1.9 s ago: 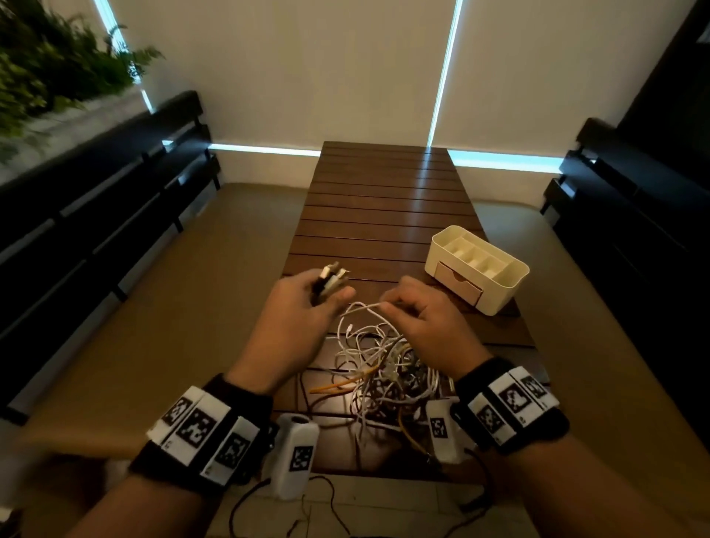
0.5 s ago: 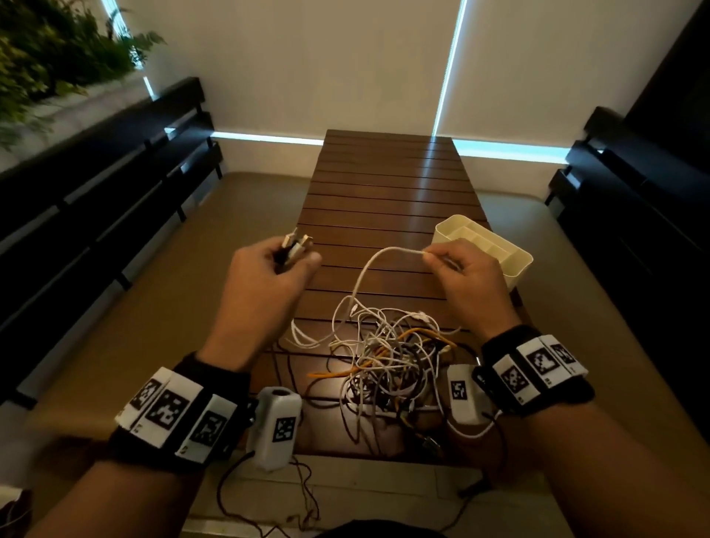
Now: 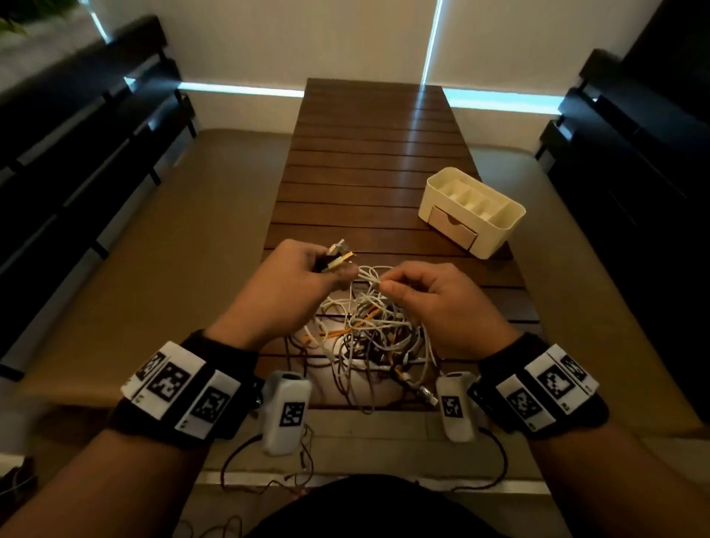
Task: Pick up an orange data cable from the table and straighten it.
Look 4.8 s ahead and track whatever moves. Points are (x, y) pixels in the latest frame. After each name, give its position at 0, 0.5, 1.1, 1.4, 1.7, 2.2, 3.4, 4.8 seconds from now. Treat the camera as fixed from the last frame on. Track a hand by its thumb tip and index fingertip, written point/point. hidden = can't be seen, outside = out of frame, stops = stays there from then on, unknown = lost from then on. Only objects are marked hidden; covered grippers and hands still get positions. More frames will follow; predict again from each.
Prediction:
orange data cable: (353, 326) (353, 326) (353, 326) (353, 326) (353, 326) (353, 326) (397, 261) (371, 278)
bunch of USB cables: (335, 261) (284, 288) (291, 238) (273, 242) (301, 274) (315, 288) (344, 232) (301, 199)
left hand: (357, 263)/(348, 286) (302, 289)/(290, 319) (315, 235)/(301, 269) (256, 231)/(302, 250) (289, 262)/(321, 288) (305, 279)/(335, 302) (355, 232)/(368, 242) (306, 199)/(335, 212)
right hand: (382, 283)/(374, 289) (398, 422)/(396, 425) (287, 373)/(292, 398) (343, 357)/(337, 377) (379, 362)/(369, 356) (421, 410)/(431, 397) (389, 266)/(396, 252) (378, 307)/(375, 318)

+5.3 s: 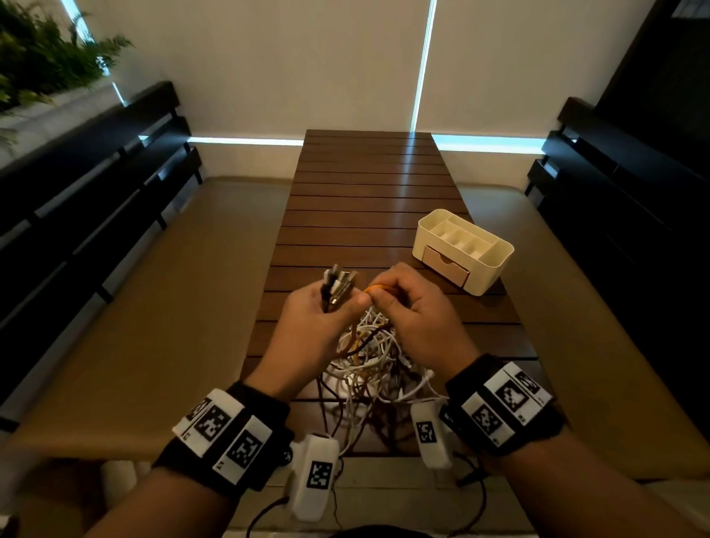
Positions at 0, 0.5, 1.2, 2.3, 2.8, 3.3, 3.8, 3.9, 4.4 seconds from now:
orange data cable: (373, 289) (358, 281) (332, 262) (360, 296) (342, 387) (341, 274) (329, 279) (334, 282) (330, 389)
bunch of USB cables: (336, 287) (305, 256) (255, 259) (304, 323) (349, 305) (288, 267) (274, 270) (288, 301) (342, 296)
tangled pile of white cables: (375, 364) (363, 344) (363, 344) (381, 340) (369, 373) (375, 355) (369, 356) stops
left hand: (369, 294)/(361, 305) (328, 258)/(325, 279) (274, 257)/(278, 263) (321, 326)/(323, 346) (359, 314)/(361, 326) (309, 265)/(312, 285) (293, 269)/(304, 287) (307, 308)/(307, 319) (363, 301)/(362, 309)
right hand: (373, 290)/(370, 293) (375, 330)/(371, 342) (387, 291)/(380, 291) (403, 270)/(393, 278) (368, 306)/(361, 301) (406, 336)/(408, 334) (368, 314)/(360, 323) (387, 291)/(378, 295) (363, 293)/(355, 292)

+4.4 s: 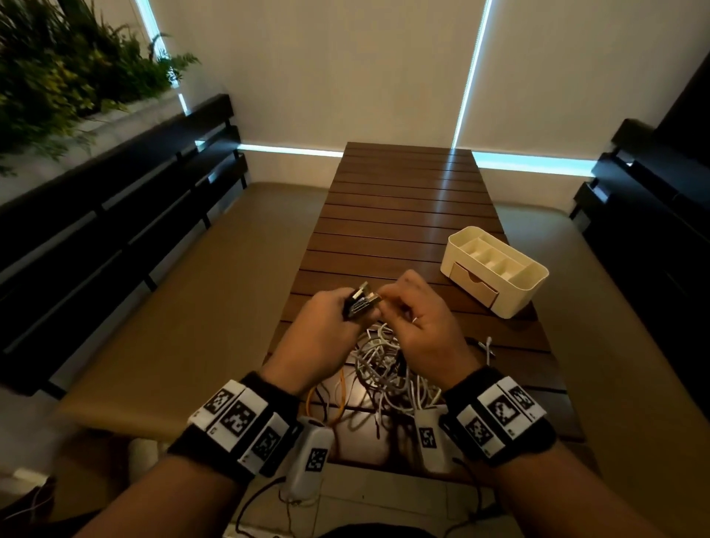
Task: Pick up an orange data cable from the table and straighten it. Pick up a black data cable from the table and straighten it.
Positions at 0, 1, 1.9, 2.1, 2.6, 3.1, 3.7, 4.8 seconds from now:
orange data cable: (341, 394) (361, 287) (341, 316) (348, 358) (320, 416) (306, 381) (328, 397) (349, 390)
bunch of USB cables: (359, 303) (333, 290) (294, 308) (304, 336) (296, 301) (307, 277) (310, 290) (327, 295)
left hand: (380, 310)/(377, 317) (358, 296)/(357, 300) (318, 320)/(294, 337) (325, 353)/(295, 361) (311, 316)/(312, 316) (321, 295)/(326, 298) (326, 304)/(324, 304) (338, 295)/(341, 316)
right hand: (381, 302)/(373, 300) (368, 287)/(355, 285) (383, 353)/(374, 364) (371, 394)/(358, 380) (361, 458)/(368, 480) (273, 396)/(280, 375) (325, 448)/(343, 396) (401, 394)/(398, 385)

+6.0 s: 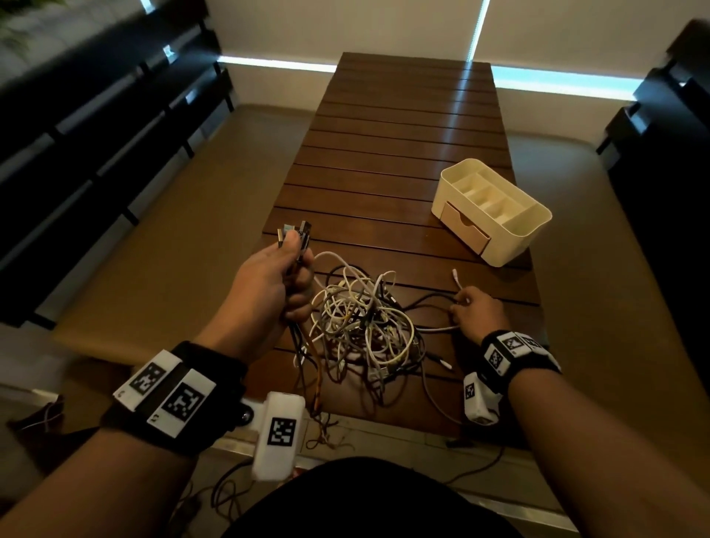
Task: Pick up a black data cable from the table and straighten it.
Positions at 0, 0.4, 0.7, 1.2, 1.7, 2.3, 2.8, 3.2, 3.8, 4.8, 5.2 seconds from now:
orange data cable: (314, 361) (307, 358) (301, 361) (255, 362) (241, 356) (249, 363) (243, 371) (253, 362) (264, 347) (262, 363) (253, 364)
black data cable: (430, 296) (418, 283) (413, 291) (337, 263) (337, 263) (337, 263) (337, 263) (362, 282) (301, 195) (252, 290) (231, 290)
bunch of USB cables: (294, 237) (282, 237) (279, 242) (231, 246) (222, 242) (237, 249) (229, 254) (248, 245) (258, 232) (283, 235) (268, 225)
tangled pile of white cables: (361, 322) (361, 322) (361, 322) (344, 313) (367, 284) (373, 293) (373, 293) (357, 298) (306, 317) (232, 359) (232, 359)
left hand: (291, 232)/(311, 260) (279, 230)/(299, 259) (277, 235)/(295, 263) (228, 239)/(246, 269) (220, 235)/(237, 263) (236, 240)/(251, 270) (229, 245)/(246, 276) (246, 236)/(266, 266) (269, 235)/(282, 251) (296, 238)/(316, 244) (283, 224)/(309, 243)
right hand: (456, 306)/(455, 301) (439, 269)/(447, 265) (439, 278)/(460, 271) (356, 339)/(358, 301) (415, 247)/(414, 264) (410, 346)/(409, 351) (404, 336)/(406, 336) (430, 241)/(434, 241) (446, 136)/(495, 111) (300, 256)/(295, 248) (297, 263)/(306, 262)

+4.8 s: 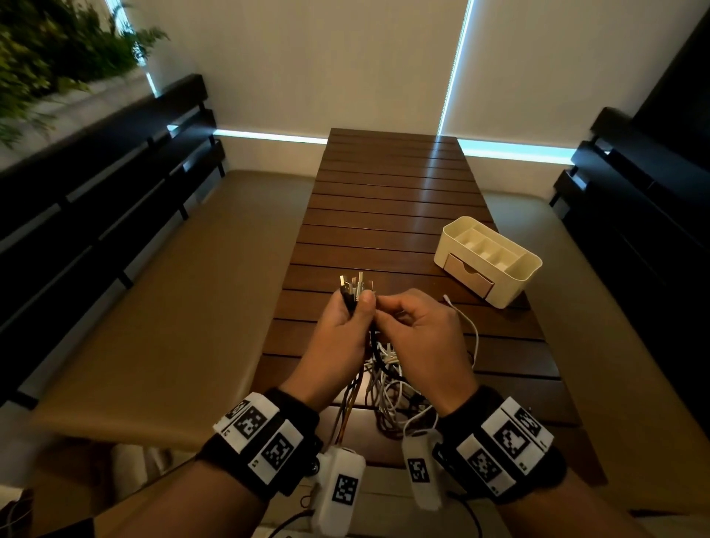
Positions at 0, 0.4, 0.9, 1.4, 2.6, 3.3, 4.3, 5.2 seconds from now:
orange data cable: (345, 410) (348, 411) (358, 409) (349, 402) (327, 413) (352, 393) (334, 414) (301, 405)
black data cable: (373, 338) (368, 339) (378, 343) (365, 340) (425, 252) (416, 296) (417, 308) (375, 319)
bunch of USB cables: (354, 291) (351, 283) (358, 282) (317, 254) (333, 302) (370, 279) (373, 296) (330, 294)
tangled pile of white cables: (395, 390) (395, 390) (395, 390) (395, 390) (417, 357) (414, 370) stops
left hand: (369, 292)/(380, 297) (372, 281)/(381, 297) (378, 288)/(385, 296) (323, 254)/(344, 270) (347, 309)/(335, 327) (390, 286)/(384, 303) (394, 304)/(389, 316) (342, 301)/(347, 301)
right hand: (373, 308)/(367, 301) (371, 314)/(380, 313) (378, 318)/(379, 320) (380, 361)/(376, 375) (456, 237)/(451, 243) (411, 310)/(406, 322) (399, 299)/(390, 297) (407, 287)/(395, 287)

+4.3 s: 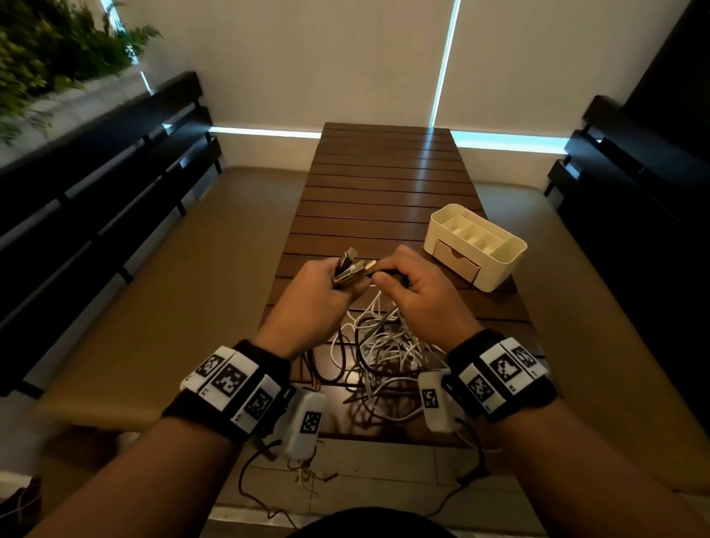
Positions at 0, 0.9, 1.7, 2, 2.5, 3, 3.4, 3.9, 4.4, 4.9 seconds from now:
orange data cable: (314, 379) (284, 373) hidden hidden (297, 375) (300, 369) (283, 345) (280, 355) hidden hidden
black data cable: (383, 273) (349, 291) (377, 248) (375, 255) (355, 267) (365, 288) (337, 263) (325, 275) (323, 271) (361, 283)
bunch of USB cables: (351, 271) (311, 271) (327, 221) (326, 240) (303, 274) (336, 274) (263, 238) (269, 245) (258, 267) (339, 271)
tangled pile of white cables: (388, 349) (388, 349) (385, 338) (380, 338) (380, 338) (380, 338) (389, 344) (365, 348) stops
left hand: (370, 277)/(365, 289) (323, 277)/(328, 278) (346, 226)/(345, 239) (345, 245)/(342, 259) (321, 281)/(321, 292) (351, 280)/(345, 295) (289, 237)/(288, 252) (290, 243)/(291, 259) (273, 273)/(279, 263) (335, 279)/(340, 287)
right hand: (377, 274)/(368, 272) (387, 265)/(376, 266) (420, 305)/(421, 317) (401, 275)/(391, 243) (389, 265)/(383, 268) (363, 293)/(358, 294) (413, 284)/(403, 280) (353, 311)/(340, 273) (373, 269)/(368, 270) (356, 287)/(353, 287)

